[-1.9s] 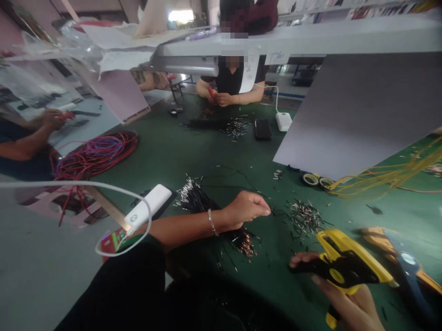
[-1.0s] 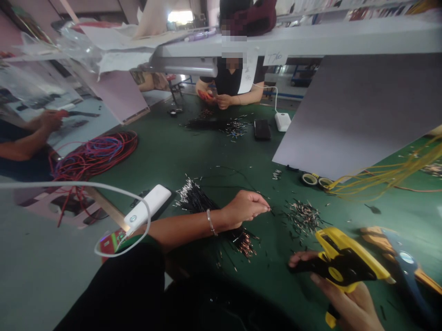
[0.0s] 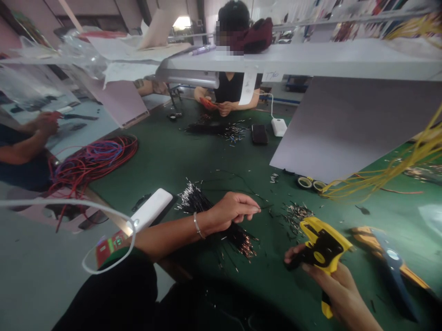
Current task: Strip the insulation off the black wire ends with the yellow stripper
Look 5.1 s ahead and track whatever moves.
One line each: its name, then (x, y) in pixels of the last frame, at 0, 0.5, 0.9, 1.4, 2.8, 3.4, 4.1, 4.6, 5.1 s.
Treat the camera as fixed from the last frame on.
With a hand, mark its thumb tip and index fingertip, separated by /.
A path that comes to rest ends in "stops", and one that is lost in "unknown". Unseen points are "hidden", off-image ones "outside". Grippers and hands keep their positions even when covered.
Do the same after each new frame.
yellow and black wire stripper: (323, 250) (316, 248) (312, 246) (312, 245) (318, 248) (318, 249) (304, 244) (297, 241) (291, 240)
thin black wire: (261, 211) (250, 213) (249, 214) (249, 215) (247, 215) (247, 214) (243, 203) (245, 208) (249, 209)
left hand: (261, 211)/(261, 213) (249, 213)/(249, 215) (249, 214)/(248, 216) (248, 214)/(248, 216) (247, 214)/(246, 217) (246, 214)/(246, 216) (242, 204)/(242, 204) (244, 208)/(244, 209) (248, 208)/(248, 214)
right hand: (303, 259)/(298, 253) (296, 260)/(293, 253) (294, 258)/(290, 252) (295, 256)/(291, 252) (297, 261)/(293, 253) (296, 261)/(292, 253) (289, 258)/(285, 250) (284, 260)/(278, 251) (283, 266)/(274, 254)

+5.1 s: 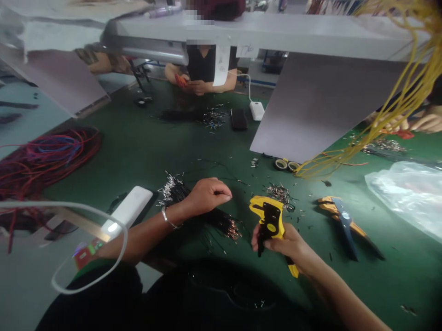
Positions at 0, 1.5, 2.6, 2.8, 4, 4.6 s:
right hand: (264, 245)/(256, 235) (253, 244)/(254, 242) (250, 236)/(259, 240) (250, 234)/(259, 243) (251, 232)/(262, 246) (256, 233)/(265, 247)

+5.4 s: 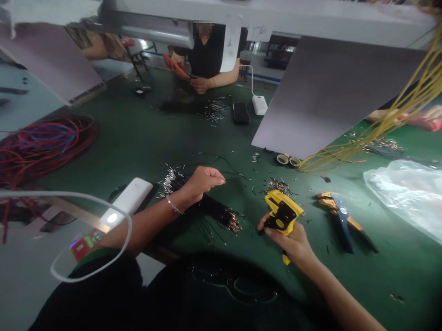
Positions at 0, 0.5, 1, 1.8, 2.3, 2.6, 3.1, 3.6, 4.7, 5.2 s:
yellow and black wire stripper: (282, 216) (283, 212) (279, 206) (264, 210) (265, 211) (265, 212) (266, 214) (268, 214) (285, 211) (273, 207)
thin black wire: (225, 182) (224, 181) (227, 184) (235, 194) (235, 195) (234, 196) (234, 196) (234, 197) (233, 195) hidden
left hand: (225, 181)/(224, 182) (224, 180)/(222, 181) (226, 183)/(226, 184) (232, 195)/(233, 198) (231, 196)/(234, 199) (231, 196)/(235, 199) (231, 196)/(235, 200) (231, 196)/(234, 200) (231, 195)/(233, 198) (229, 191)/(230, 197)
right hand: (265, 229)/(264, 225) (264, 232)/(261, 221) (265, 218)/(264, 216) (256, 228)/(248, 222) (258, 229)/(252, 226) (257, 230)/(253, 228) (255, 231)/(256, 230) (258, 233)/(259, 231) (269, 225)/(268, 224) (263, 228)/(259, 221)

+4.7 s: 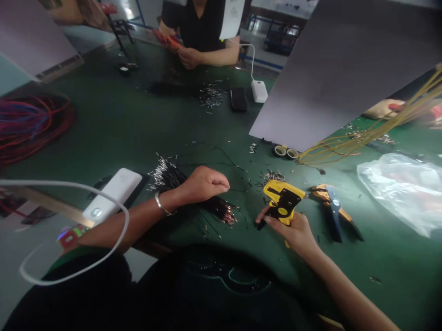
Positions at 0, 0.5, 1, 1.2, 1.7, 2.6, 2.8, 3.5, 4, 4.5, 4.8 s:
yellow and black wire stripper: (283, 204) (271, 201) (266, 199) (270, 198) (279, 203) (280, 181) (280, 181) (289, 184) (291, 185) (290, 183) (286, 185)
left hand: (227, 188)/(229, 191) (226, 184)/(226, 190) (226, 185)/(225, 192) (225, 184)/(224, 192) (223, 180)/(217, 192) (231, 194)/(229, 204) (230, 194)/(231, 202) (230, 189)/(231, 197) (228, 188)/(228, 197) (228, 187)/(228, 195) (229, 180)/(229, 183)
right hand: (266, 219)/(265, 218) (260, 222)/(255, 214) (257, 220)/(251, 213) (258, 218)/(254, 211) (265, 217)/(260, 210) (256, 197)/(258, 192) (257, 198)/(259, 192) (270, 210)/(263, 186) (268, 206)/(265, 186) (267, 205)/(265, 186) (266, 202)/(264, 188)

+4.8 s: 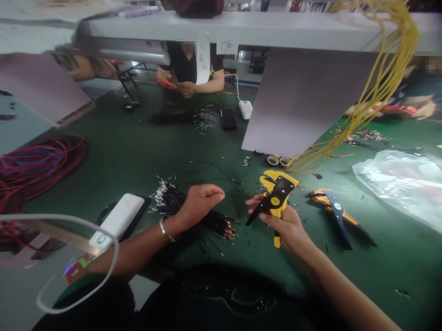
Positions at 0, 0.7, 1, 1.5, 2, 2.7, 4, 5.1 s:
yellow and black wire stripper: (276, 195) (262, 199) (263, 198) (267, 195) (263, 201) stops
thin black wire: (225, 196) (233, 196) (236, 193) (235, 193) (231, 192) (231, 194) (232, 197) (230, 193)
left hand: (224, 196)/(224, 199) (232, 195)/(232, 198) (235, 192)/(236, 193) (234, 192)/(235, 193) (231, 192)/(231, 194) stops
right hand: (260, 214)/(257, 200) (251, 218)/(250, 205) (251, 222)/(249, 204) (255, 220)/(251, 202) (253, 225)/(248, 212) (253, 226)/(245, 215) (252, 222)/(248, 211) (249, 227)/(246, 214)

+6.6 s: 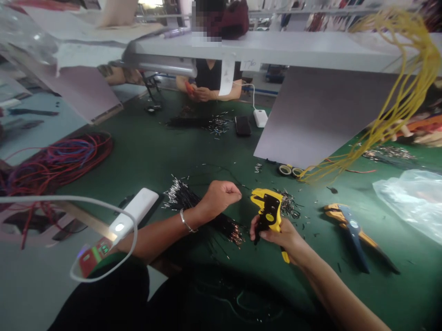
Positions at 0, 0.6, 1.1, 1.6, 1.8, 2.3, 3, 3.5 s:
thin black wire: (242, 197) (239, 195) (247, 204) (253, 210) hidden hidden hidden hidden
left hand: (240, 196)/(240, 200) (240, 195)/(239, 198) (244, 204)/(244, 209) (249, 209)/(251, 214) (254, 210)/(252, 216) (258, 212)/(257, 216) (258, 216)/(254, 219) (259, 217)/(254, 220)
right hand: (259, 234)/(254, 223) (260, 227)/(256, 218) (261, 226)/(258, 215) (262, 224)/(260, 215) (267, 225)/(264, 208) (268, 224)/(268, 208) (271, 222)/(269, 213) (272, 222)/(270, 216)

